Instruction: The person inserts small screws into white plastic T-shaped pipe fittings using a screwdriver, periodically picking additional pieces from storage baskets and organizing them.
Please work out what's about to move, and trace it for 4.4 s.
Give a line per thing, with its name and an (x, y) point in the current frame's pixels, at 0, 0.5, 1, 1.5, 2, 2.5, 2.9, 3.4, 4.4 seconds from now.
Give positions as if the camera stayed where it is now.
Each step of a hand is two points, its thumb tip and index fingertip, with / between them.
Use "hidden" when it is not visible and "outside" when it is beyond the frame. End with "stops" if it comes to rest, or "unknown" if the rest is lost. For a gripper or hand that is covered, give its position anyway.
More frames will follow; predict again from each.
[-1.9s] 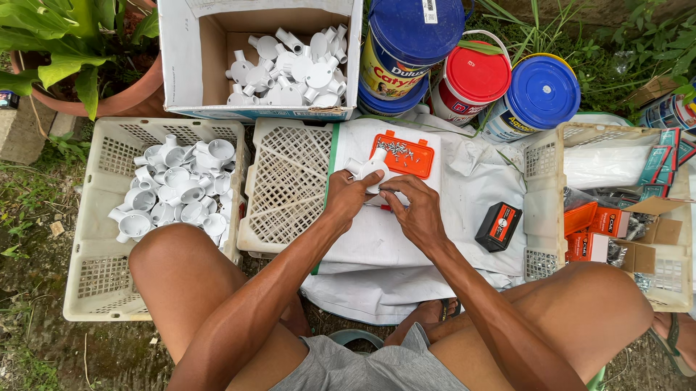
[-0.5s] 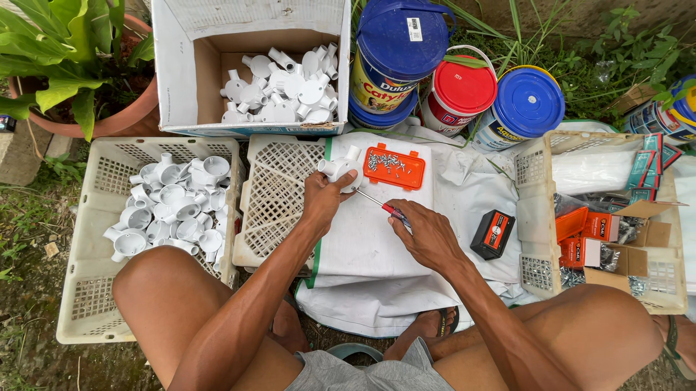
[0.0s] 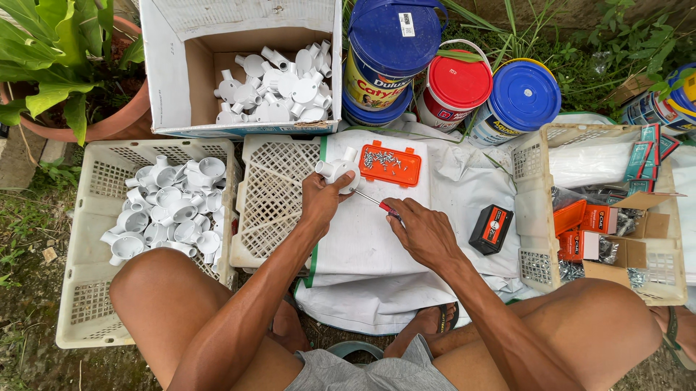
left hand: (354, 173)/(343, 167) (354, 180)/(343, 176) (366, 188)/(354, 168) (358, 179)/(344, 163) (357, 180)/(342, 162) (359, 182)/(346, 161) (356, 181)/(343, 164) (355, 180)/(342, 162) (349, 177)/(336, 167)
right hand: (391, 215)/(384, 204) (394, 219)/(377, 208) (386, 216)/(380, 224) (384, 217)/(379, 206) (389, 220)/(389, 209) (383, 218)/(393, 207) (387, 212)/(394, 205) (386, 213)/(391, 205) (381, 208)/(385, 206)

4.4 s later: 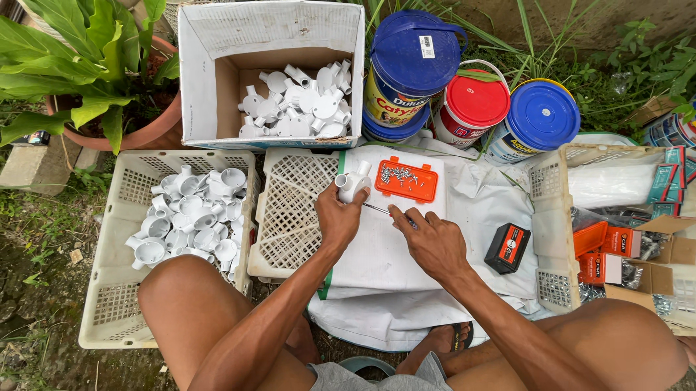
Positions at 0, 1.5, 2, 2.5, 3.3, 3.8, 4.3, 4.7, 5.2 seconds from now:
white three-way round pipe fitting: (352, 182) (356, 176) (361, 180) (356, 179) (338, 175) (357, 197) (360, 215) stops
screwdriver with red and blue handle: (390, 214) (392, 213) (399, 215) (389, 214) (398, 216) (396, 227) stops
left hand: (367, 191)/(355, 180) (369, 185)/(356, 169) (378, 186)/(365, 167) (370, 186)/(357, 170) (351, 174)/(339, 170) (366, 196)/(356, 189) (369, 216)/(359, 204) stops
right hand: (398, 222)/(403, 221) (397, 226)/(388, 209) (397, 233)/(401, 202) (392, 223)/(391, 220) (406, 220)/(401, 214) (417, 203)/(412, 199) (411, 187)/(409, 184) (411, 187)/(407, 185) (419, 189)/(414, 185)

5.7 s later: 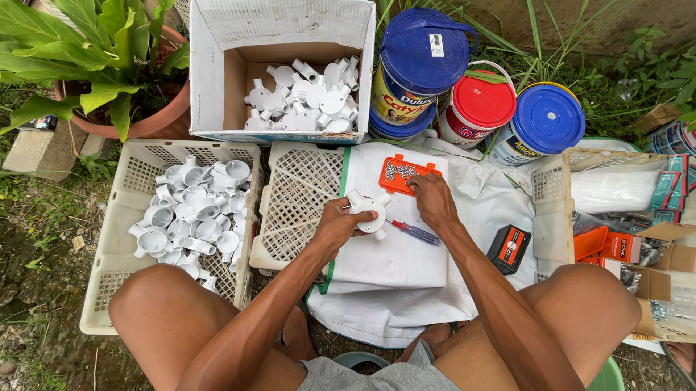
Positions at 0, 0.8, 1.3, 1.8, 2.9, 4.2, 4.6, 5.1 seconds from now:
white three-way round pipe fitting: (369, 214) (373, 213) (375, 205) (377, 201) (380, 198) (366, 189) stops
screwdriver with red and blue handle: (403, 226) (403, 226) (403, 226) (403, 226) (403, 226) (413, 214) (412, 214) (409, 219)
left hand: (379, 215)/(369, 203) (382, 219)/(375, 202) (384, 216)/(380, 198) (390, 211)/(383, 191) (392, 214)/(381, 190) (378, 202)/(369, 178) stops
right hand: (414, 187)/(409, 184) (387, 209)/(385, 200) (390, 205)/(393, 200) (393, 202)/(390, 196) (397, 197)/(397, 194) (419, 223)/(415, 221) (418, 224)/(416, 216) (411, 227)/(406, 229)

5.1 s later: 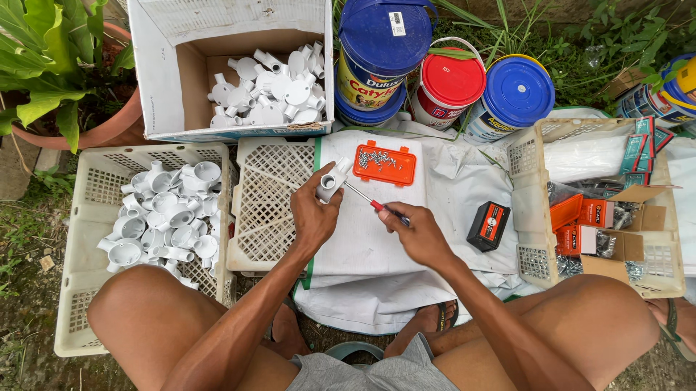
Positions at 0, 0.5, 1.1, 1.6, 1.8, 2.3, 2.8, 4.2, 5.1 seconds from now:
right hand: (383, 213)/(378, 215) (384, 208)/(384, 194) (375, 208)/(372, 217) (374, 208)/(369, 199) (379, 205)/(370, 216) (376, 203)/(366, 188) (377, 209)/(371, 184) (379, 205)/(367, 195) (379, 205)/(369, 199)

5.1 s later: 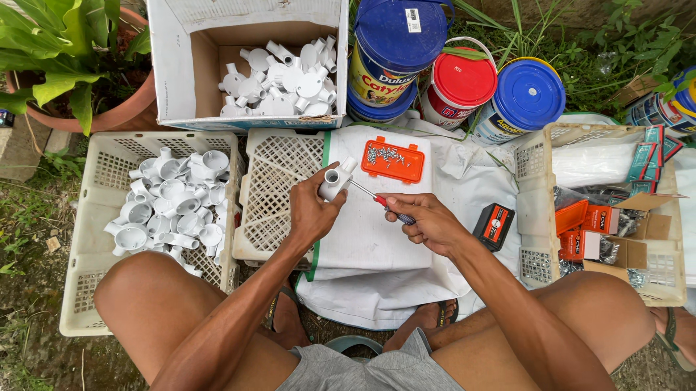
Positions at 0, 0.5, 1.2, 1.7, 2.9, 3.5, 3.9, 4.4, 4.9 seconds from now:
white three-way round pipe fitting: (336, 179) (335, 176) (336, 175) (336, 175) (310, 146) (298, 73) (283, 66) hidden hidden
screwdriver with red and blue handle: (382, 201) (384, 191) (386, 194) (382, 194) (385, 201) (380, 218) (378, 211) (380, 211) (383, 206)
left hand: (344, 194)/(337, 166) (346, 188)/(335, 161) (345, 187)/(338, 158) (345, 187)/(338, 158) (311, 149)/(305, 140) (300, 69)/(285, 74) (283, 72)/(270, 70) (186, 117)/(195, 119) (159, 206)/(163, 208)
right hand: (388, 200)/(378, 195) (386, 201)/(376, 188) (381, 206)/(382, 184) (389, 200)/(376, 189) (396, 211)/(384, 199) (387, 226)/(381, 215) (386, 219)/(379, 206) (383, 221)/(380, 209) (374, 215)/(379, 202)

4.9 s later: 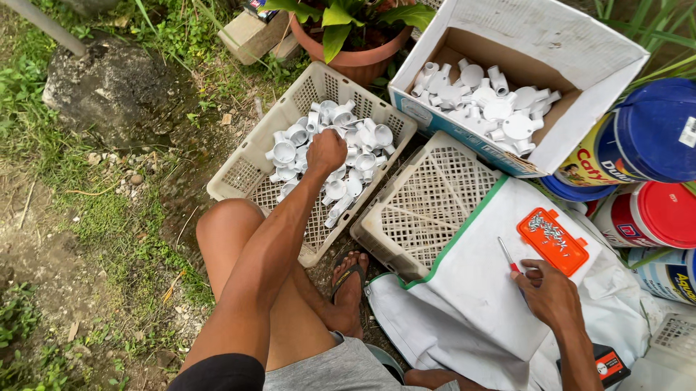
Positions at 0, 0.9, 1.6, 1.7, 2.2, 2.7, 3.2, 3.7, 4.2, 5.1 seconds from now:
white round pipe fitting body: hidden hidden hidden hidden (346, 200) (382, 184) (498, 262) (506, 252) (525, 264) (524, 258)
round white fitting lid: hidden (348, 188) (355, 184) (355, 181) (377, 171) (410, 157) (553, 252) (538, 261) (537, 263) (536, 254)
left hand: (339, 142)/(338, 145) (335, 210)/(343, 194) (346, 190)/(348, 189) (355, 192)/(349, 178) (346, 186)/(345, 187) (412, 156)/(399, 157) (543, 233)/(539, 232) (523, 218)/(530, 244) (542, 226)/(553, 248) (543, 232)/(545, 244)
right hand: (514, 274)/(522, 265) (537, 268)/(539, 268) (541, 277)/(542, 275) (537, 280)/(538, 275) (533, 287)/(534, 280) (541, 275)/(531, 268) (558, 260)/(559, 246) (544, 264)/(547, 243) (549, 267)/(554, 248) (531, 263)/(548, 248)

